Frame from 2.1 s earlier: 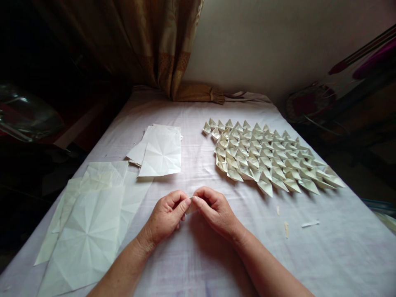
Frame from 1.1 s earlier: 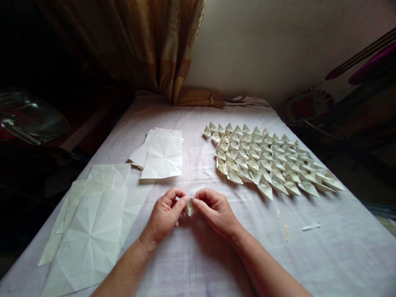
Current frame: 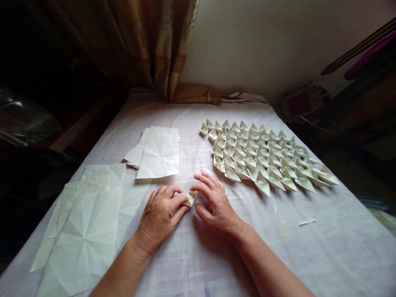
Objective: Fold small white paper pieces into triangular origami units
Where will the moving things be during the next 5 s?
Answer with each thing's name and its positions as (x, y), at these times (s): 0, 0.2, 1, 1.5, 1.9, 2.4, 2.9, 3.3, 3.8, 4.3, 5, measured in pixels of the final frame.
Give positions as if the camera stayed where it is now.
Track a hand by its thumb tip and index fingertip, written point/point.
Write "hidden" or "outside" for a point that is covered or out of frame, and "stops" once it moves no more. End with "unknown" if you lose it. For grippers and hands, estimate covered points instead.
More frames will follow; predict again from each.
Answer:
small folded paper boat: (191, 198) (188, 200) (186, 197) (186, 196) (184, 195) (183, 194) (186, 195) (188, 195) (186, 196) (186, 194) (190, 198)
left hand: (185, 206)/(189, 203) (185, 205)/(188, 200) (181, 195)/(179, 200) (180, 192)/(178, 195) (179, 191)/(177, 191) (178, 191)/(178, 190) (185, 194)/(178, 192) (187, 193)/(181, 193) (180, 195)/(180, 195) (182, 195)/(179, 190) (179, 200)/(184, 199)
right hand: (200, 204)/(190, 192) (194, 203)/(189, 200) (191, 192)/(193, 195) (189, 191)/(193, 194) (190, 190)/(192, 191) (184, 194)/(187, 191) (194, 193)/(194, 190) (191, 194)/(193, 189) (191, 195)/(192, 189) (189, 197)/(193, 190) (199, 197)/(196, 198)

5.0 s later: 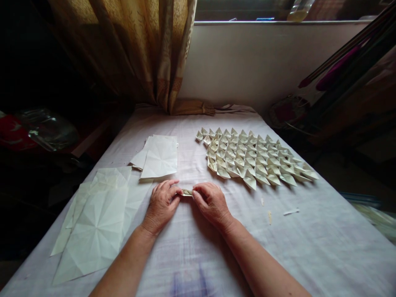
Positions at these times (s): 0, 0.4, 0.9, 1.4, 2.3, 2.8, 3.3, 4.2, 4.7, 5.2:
small folded paper boat: (187, 193) (186, 193) (184, 191) (184, 192) (203, 146) stops
left hand: (177, 195)/(182, 195) (181, 197)/(187, 197) (182, 197)/(185, 197) (180, 198)/(184, 198) (173, 189)/(175, 178) (174, 190)/(178, 182) (174, 190)/(179, 182) (174, 189)/(180, 187) (157, 180)/(159, 176) (158, 181)/(159, 171)
right hand: (194, 191)/(192, 193) (190, 192)/(189, 196) (190, 188)/(190, 191) (188, 188)/(188, 189) (204, 149)/(205, 151) (204, 148)/(205, 150) (203, 146)/(204, 149) (191, 179)/(190, 181) (180, 178)/(175, 166) (176, 173)/(174, 177)

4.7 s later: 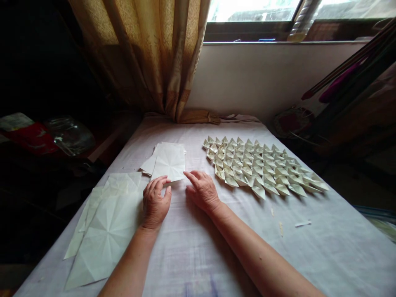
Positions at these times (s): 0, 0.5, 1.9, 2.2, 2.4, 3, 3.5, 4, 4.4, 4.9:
creased white paper sheet: (169, 163) (171, 166) (197, 205) (198, 214) (197, 209) (194, 203) stops
left hand: (167, 186)/(169, 182) (168, 187)/(169, 177) (185, 206)/(186, 208) (189, 220)/(189, 229) (184, 210)/(186, 209) (206, 229)/(207, 209) (206, 231)/(205, 207) stops
right hand: (189, 185)/(184, 173) (185, 180)/(183, 183) (205, 196)/(205, 189) (211, 225)/(207, 226) (210, 207)/(212, 215) (211, 203)/(213, 211) (213, 203)/(210, 195) (211, 202)/(209, 199) (211, 202)/(209, 203) (211, 202)/(209, 205)

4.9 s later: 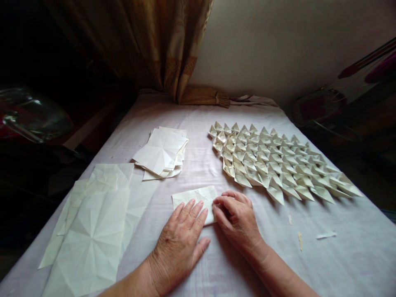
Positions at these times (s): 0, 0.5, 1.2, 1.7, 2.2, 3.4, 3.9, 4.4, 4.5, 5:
creased white paper sheet: (194, 205) (194, 206) (193, 206) (194, 206) (196, 206) (195, 209) (195, 209) (196, 207) (197, 207) (201, 235)
left hand: (209, 239)/(208, 211) (210, 238)/(208, 211) (209, 238)/(208, 212) (209, 238)/(207, 211) (204, 240)/(214, 219) (177, 266)/(187, 235) (193, 247)/(188, 238) (209, 223)/(211, 227) (205, 222)/(207, 225) (183, 251)/(194, 247)
right hand: (217, 206)/(214, 208) (216, 207)/(214, 207) (211, 213)/(212, 209) (209, 216)/(211, 209) (221, 215)/(222, 207) (195, 248)/(190, 211) (215, 238)/(210, 205) (219, 233)/(214, 205) (222, 229)/(216, 203) (221, 242)/(210, 240)

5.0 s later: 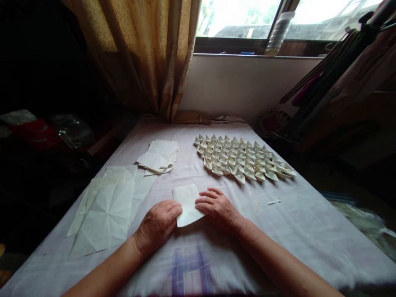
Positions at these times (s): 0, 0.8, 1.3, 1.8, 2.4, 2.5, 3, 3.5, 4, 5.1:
creased white paper sheet: (187, 205) (187, 194) (186, 193) (186, 194) (185, 194) (185, 194) (186, 195) (185, 197) (185, 196) (184, 201)
left hand: (175, 213)/(183, 212) (180, 202)/(185, 196) (188, 216)/(190, 196) (186, 217)/(190, 196) (187, 218)/(190, 197) (188, 218)/(190, 198) (186, 220)/(193, 201) (175, 224)/(178, 205) (176, 216)/(174, 207) (177, 206)/(183, 206)
right hand: (201, 209)/(194, 210) (197, 193)/(198, 197) (197, 191)/(194, 185) (196, 192)/(194, 185) (195, 194)/(196, 195) (192, 196)/(196, 196) (199, 199)/(201, 196) (199, 198)/(201, 196) (198, 198)/(201, 197) (196, 204)/(193, 207)

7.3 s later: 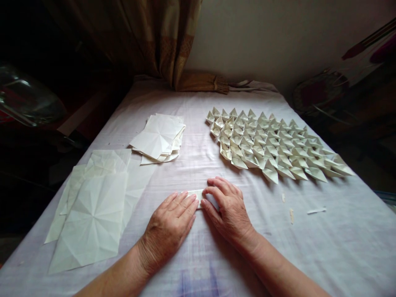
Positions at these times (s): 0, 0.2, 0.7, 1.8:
left hand: (193, 214)/(201, 201) (193, 214)/(201, 202) (193, 218)/(202, 203) (179, 228)/(188, 212)
right hand: (205, 199)/(204, 195) (205, 200)/(203, 195) (204, 200)/(203, 194) (210, 229)/(199, 204)

